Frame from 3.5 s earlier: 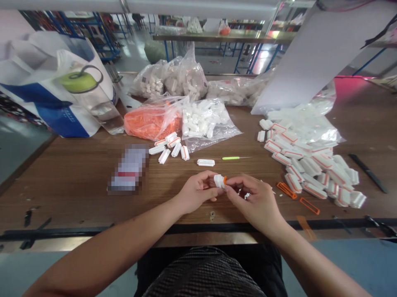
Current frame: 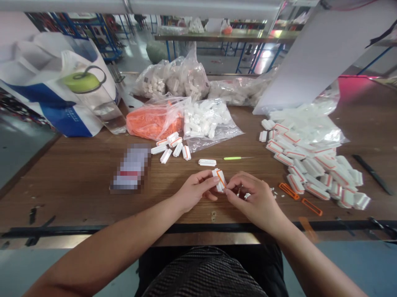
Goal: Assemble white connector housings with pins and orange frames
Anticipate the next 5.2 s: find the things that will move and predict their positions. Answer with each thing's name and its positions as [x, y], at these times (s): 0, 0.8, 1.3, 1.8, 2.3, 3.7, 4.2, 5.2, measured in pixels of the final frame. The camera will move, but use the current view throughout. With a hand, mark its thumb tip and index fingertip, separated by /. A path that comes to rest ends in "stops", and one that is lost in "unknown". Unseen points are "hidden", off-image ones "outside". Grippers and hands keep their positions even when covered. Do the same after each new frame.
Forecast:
left hand: [222, 178]/[224, 180] [220, 178]/[225, 173] [221, 184]/[225, 173] [222, 185]/[227, 175] [224, 188]/[231, 178] [220, 184]/[222, 175] [221, 186]/[222, 175] [216, 194]/[225, 172]
right hand: [227, 189]/[227, 194] [225, 188]/[221, 190] [225, 186]/[225, 188] [225, 182]/[224, 184] [225, 180]/[222, 180] [222, 185]/[219, 185] [223, 186]/[219, 185] [224, 177]/[222, 180]

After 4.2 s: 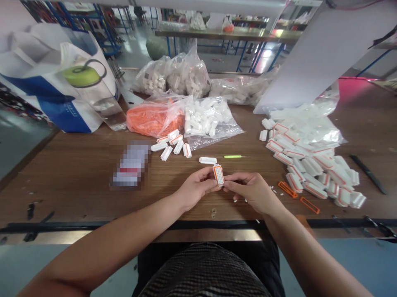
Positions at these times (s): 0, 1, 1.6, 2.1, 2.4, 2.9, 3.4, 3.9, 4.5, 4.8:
white connector housing with orange frame: [218, 175] [220, 181] [173, 137] [176, 140] stops
white connector housing: hidden hidden hidden hidden [224, 132] [222, 135] [226, 191] [217, 193] stops
left hand: [222, 183]/[223, 173] [217, 192]/[226, 170] [168, 144]/[171, 127] [199, 155]/[202, 151] [203, 161]/[205, 160] [215, 182]/[220, 184] [222, 197]/[225, 183] [210, 194]/[214, 191] [212, 193]/[214, 188] [213, 194]/[211, 190]
right hand: [223, 183]/[220, 182] [225, 175]/[223, 178] [275, 174]/[273, 176] [271, 166]/[268, 170] [219, 135]/[218, 135] [221, 139]/[218, 134] [227, 195]/[224, 168] [229, 196]/[221, 189] [234, 194]/[228, 185] [279, 183]/[275, 185]

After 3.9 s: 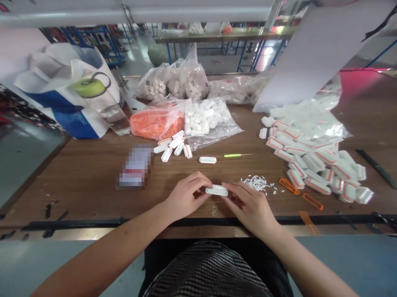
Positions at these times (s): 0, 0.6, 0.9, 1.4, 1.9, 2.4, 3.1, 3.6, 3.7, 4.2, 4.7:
right hand: [228, 193]/[220, 186] [233, 191]/[227, 183] [279, 180]/[276, 182] [284, 190]/[283, 194] [286, 191]/[283, 192] [268, 188]/[269, 194] [214, 188]/[215, 193] [216, 191]/[213, 195] [216, 193]/[212, 195] [252, 174]/[250, 177] [270, 175]/[265, 179]

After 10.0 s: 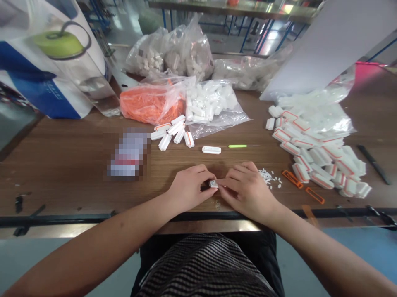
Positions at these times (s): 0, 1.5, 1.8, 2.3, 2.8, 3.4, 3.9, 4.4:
right hand: [219, 183]/[218, 188] [287, 177]/[279, 178] [285, 179]/[283, 185] [239, 181]/[239, 187] [217, 180]/[218, 184] [219, 185]/[215, 187] [286, 176]/[283, 179] [291, 180]/[289, 185]

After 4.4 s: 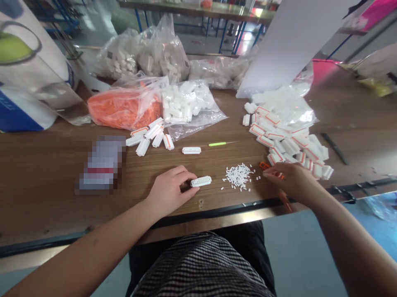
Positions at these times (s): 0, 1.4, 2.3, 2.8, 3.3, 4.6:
right hand: [268, 173]/[268, 178] [203, 182]/[200, 186] [262, 176]/[261, 180] [219, 183]/[220, 189] [201, 182]/[202, 187] [258, 165]/[255, 169]

